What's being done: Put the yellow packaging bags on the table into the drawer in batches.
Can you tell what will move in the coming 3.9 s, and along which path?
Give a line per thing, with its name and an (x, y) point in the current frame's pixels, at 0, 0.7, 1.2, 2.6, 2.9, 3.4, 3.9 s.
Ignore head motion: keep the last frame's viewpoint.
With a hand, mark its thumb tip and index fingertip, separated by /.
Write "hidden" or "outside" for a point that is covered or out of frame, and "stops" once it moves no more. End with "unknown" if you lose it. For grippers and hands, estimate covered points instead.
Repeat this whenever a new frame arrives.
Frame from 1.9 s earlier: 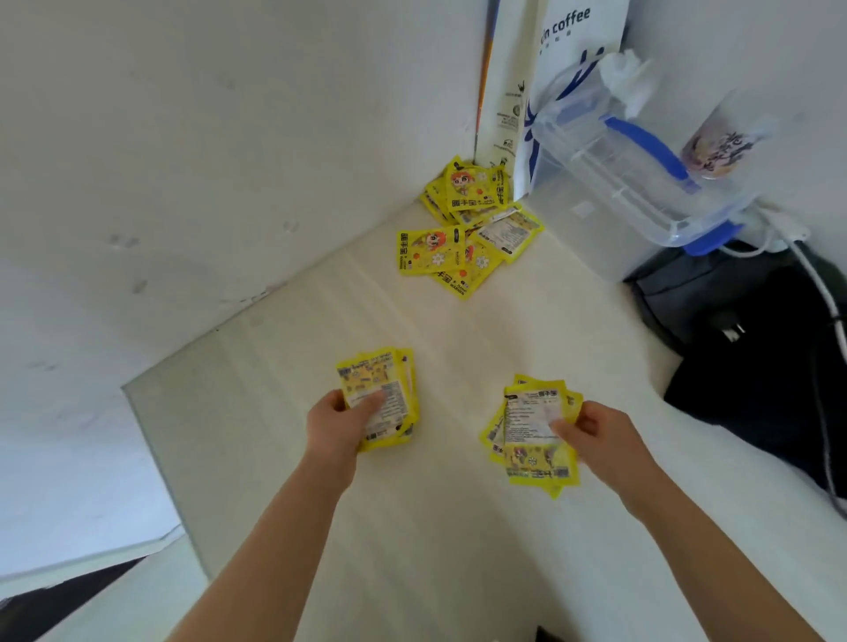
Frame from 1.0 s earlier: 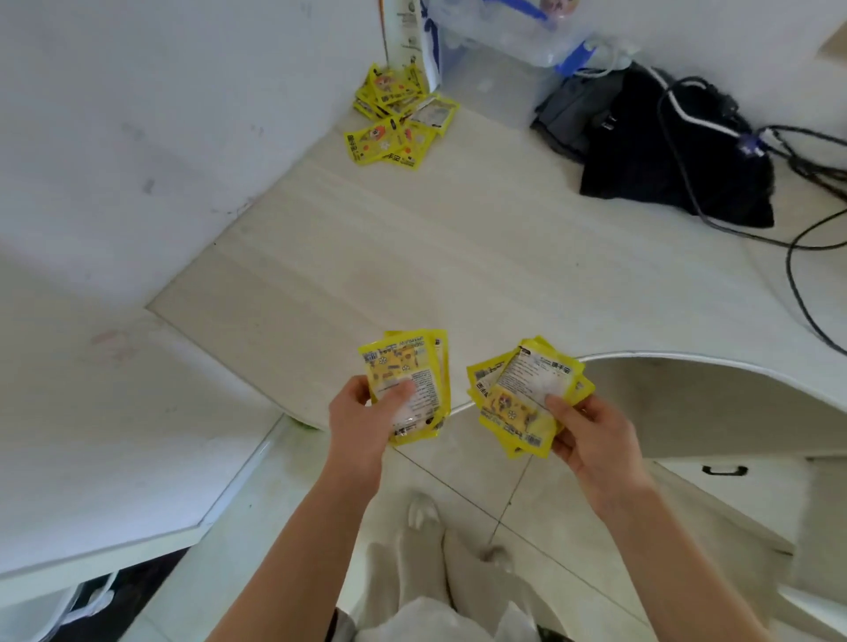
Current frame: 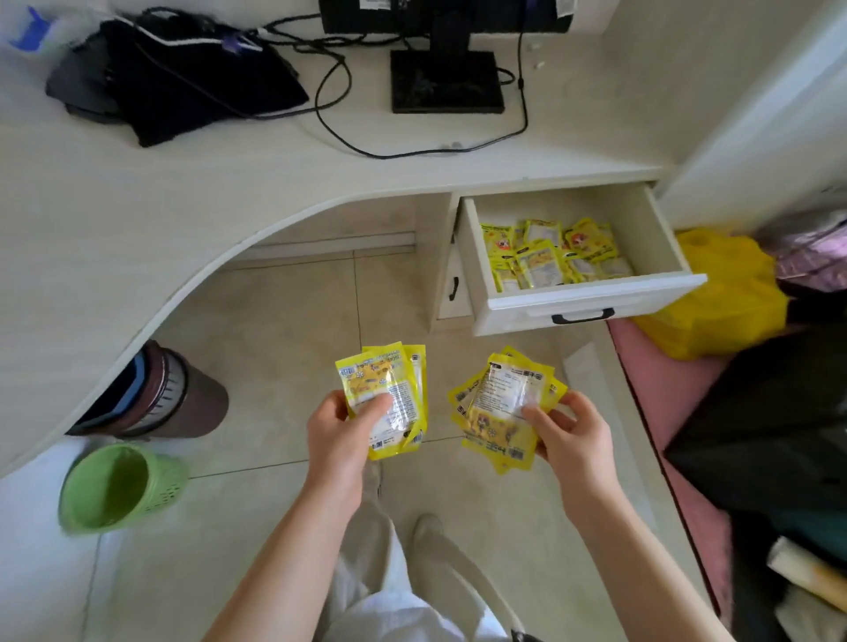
stack of yellow hand-warmer packets: (384, 398) (479, 269) (513, 249) (525, 274) stops
stack of yellow hand-warmer packets: (507, 408) (585, 278) (606, 235) (567, 265) stops
left hand: (390, 403)/(379, 396) (486, 259)/(462, 256) (515, 236)/(501, 235) (517, 271)/(494, 266) (522, 267)/(509, 262) (469, 324)/(453, 322) (278, 430)/(264, 427)
right hand: (527, 405)/(535, 404) (605, 273)/(603, 271) (618, 230)/(616, 232) (622, 248)/(608, 248) (608, 242)/(594, 246) (503, 284)/(487, 282) (350, 350)/(331, 345)

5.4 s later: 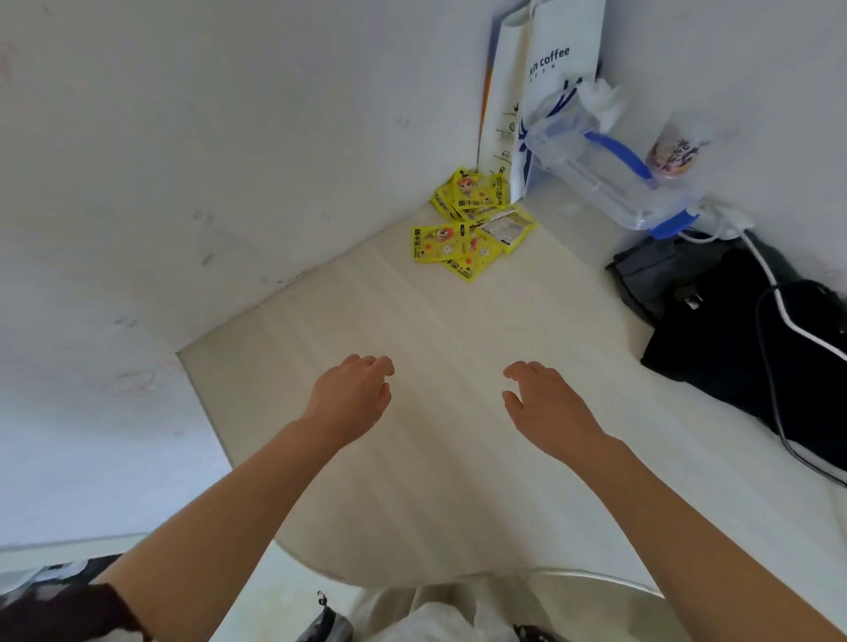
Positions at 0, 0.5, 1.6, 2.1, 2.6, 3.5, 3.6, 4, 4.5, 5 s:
stack of yellow hand-warmer packets: (438, 242) (438, 242) (446, 245) (432, 274) (428, 284) (473, 236) (474, 236) (465, 246) (422, 254) (458, 284)
stack of yellow hand-warmer packets: (478, 191) (478, 191) (476, 186) (488, 233) (504, 236) (524, 263) (520, 262) (520, 257) (540, 265) (506, 239)
left hand: (386, 376)/(391, 364) (385, 293)/(391, 287) (443, 250)/(447, 224) (424, 279)/(432, 250) (426, 290)/(422, 280) (476, 239)/(472, 226) (476, 239)/(473, 221) (465, 247)/(458, 234) (430, 256)/(414, 245) (463, 296)/(449, 282)
right hand: (509, 387)/(507, 366) (513, 311)/(512, 299) (461, 196)/(480, 175) (465, 246)/(483, 209) (500, 253)/(515, 236) (512, 260)/(542, 265) (508, 258)/(537, 263) (509, 257)/(528, 256) (530, 270)/(553, 255) (494, 238)/(502, 236)

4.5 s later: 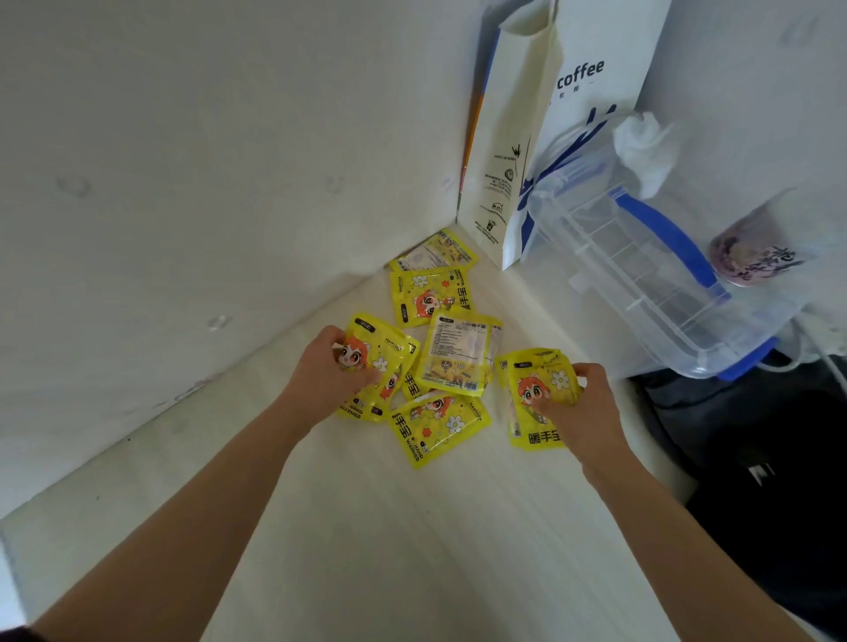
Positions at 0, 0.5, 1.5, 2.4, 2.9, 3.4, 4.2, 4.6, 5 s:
stack of yellow hand-warmer packets: (372, 365) (420, 428) (409, 436) (359, 607) outside outside outside outside outside
stack of yellow hand-warmer packets: (541, 396) (492, 353) (498, 365) (527, 640) outside outside hidden hidden hidden
left hand: (381, 374)/(360, 352) (426, 451)/(405, 436) (414, 449)/(392, 436) (371, 614)/(364, 579) outside outside unknown
right hand: (525, 398)/(558, 373) (477, 350)/(488, 340) (491, 363)/(507, 354) (518, 605)/(521, 582) outside outside unknown

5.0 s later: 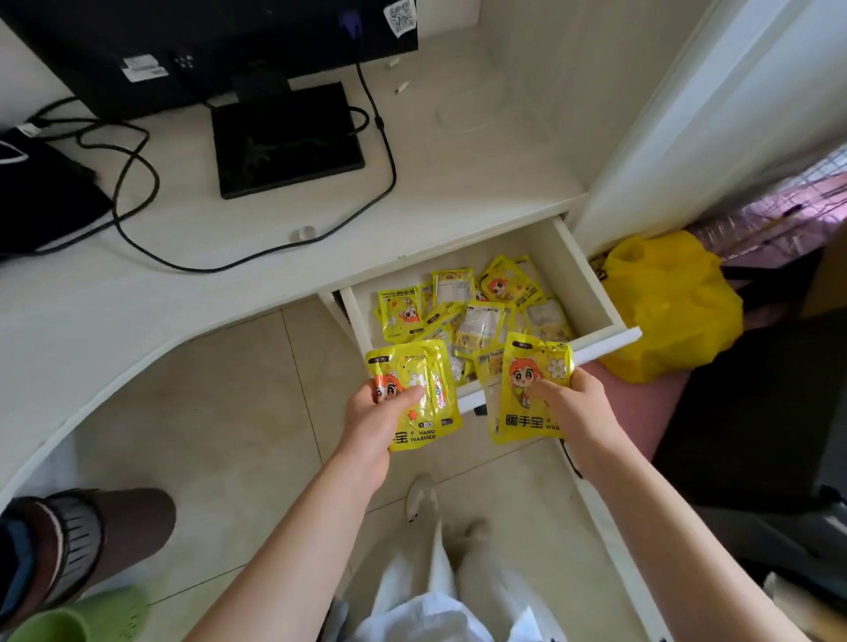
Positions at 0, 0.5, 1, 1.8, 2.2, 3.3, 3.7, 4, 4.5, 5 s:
stack of yellow hand-warmer packets: (413, 392) (420, 359) (417, 345) (421, 321) (421, 321) hidden hidden hidden hidden hidden
stack of yellow hand-warmer packets: (529, 388) (545, 313) (523, 293) (519, 293) hidden hidden hidden hidden hidden hidden
left hand: (425, 393)/(414, 379) (438, 344)/(419, 347) (432, 327)/(410, 337) (407, 372)/(399, 361) (337, 427)/(328, 417) outside outside outside outside outside
right hand: (526, 383)/(523, 371) (542, 315)/(539, 307) (516, 295)/(520, 288) (540, 291)/(525, 286) (440, 305)/(430, 295) outside outside outside outside outside

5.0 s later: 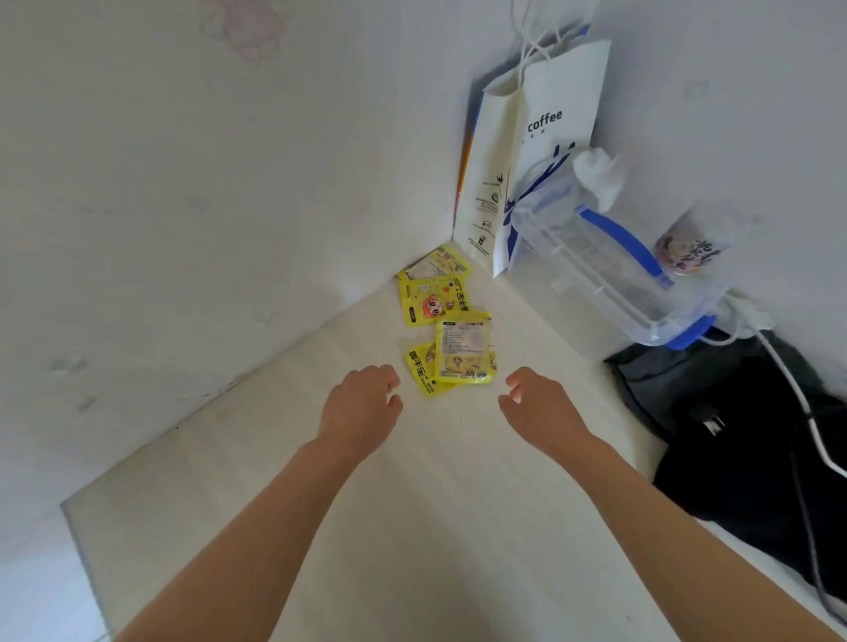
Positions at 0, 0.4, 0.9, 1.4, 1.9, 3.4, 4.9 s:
stack of yellow hand-warmer packets: (427, 368) (434, 372) (436, 374) (427, 376) (437, 315) (449, 269) (458, 557)
stack of yellow hand-warmer packets: (464, 348) (463, 347) (487, 353) (510, 363) (501, 359) (503, 343) (588, 597)
left hand: (392, 391)/(395, 379) (427, 355)/(427, 334) (417, 375)/(412, 353) (421, 377)/(407, 348) (420, 326)/(420, 300) (437, 280)/(430, 262) (468, 576)/(460, 534)
right hand: (505, 395)/(511, 382) (451, 343)/(494, 330) (478, 360)/(510, 343) (520, 370)/(538, 347) (493, 363)/(522, 344) (500, 348)/(515, 345) (572, 589)/(588, 565)

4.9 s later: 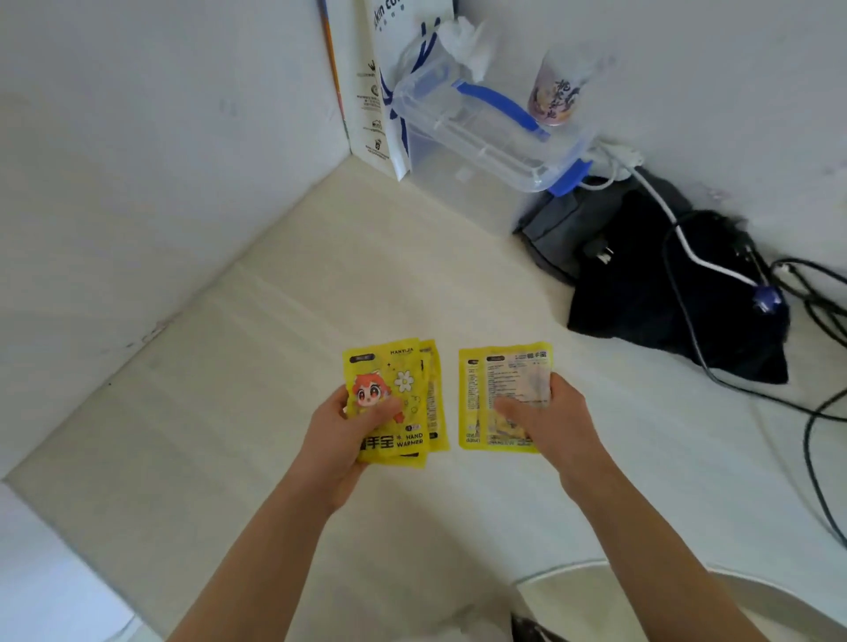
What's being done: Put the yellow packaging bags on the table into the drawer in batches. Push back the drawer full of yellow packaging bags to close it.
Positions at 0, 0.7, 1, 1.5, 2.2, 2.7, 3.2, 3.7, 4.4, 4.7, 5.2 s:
stack of yellow hand-warmer packets: (394, 400) outside outside outside outside outside outside outside stops
stack of yellow hand-warmer packets: (507, 397) outside outside outside outside outside outside outside stops
left hand: (402, 407)/(396, 386) outside outside outside outside outside outside outside outside outside outside
right hand: (496, 400)/(509, 381) outside outside outside outside outside outside outside outside outside outside

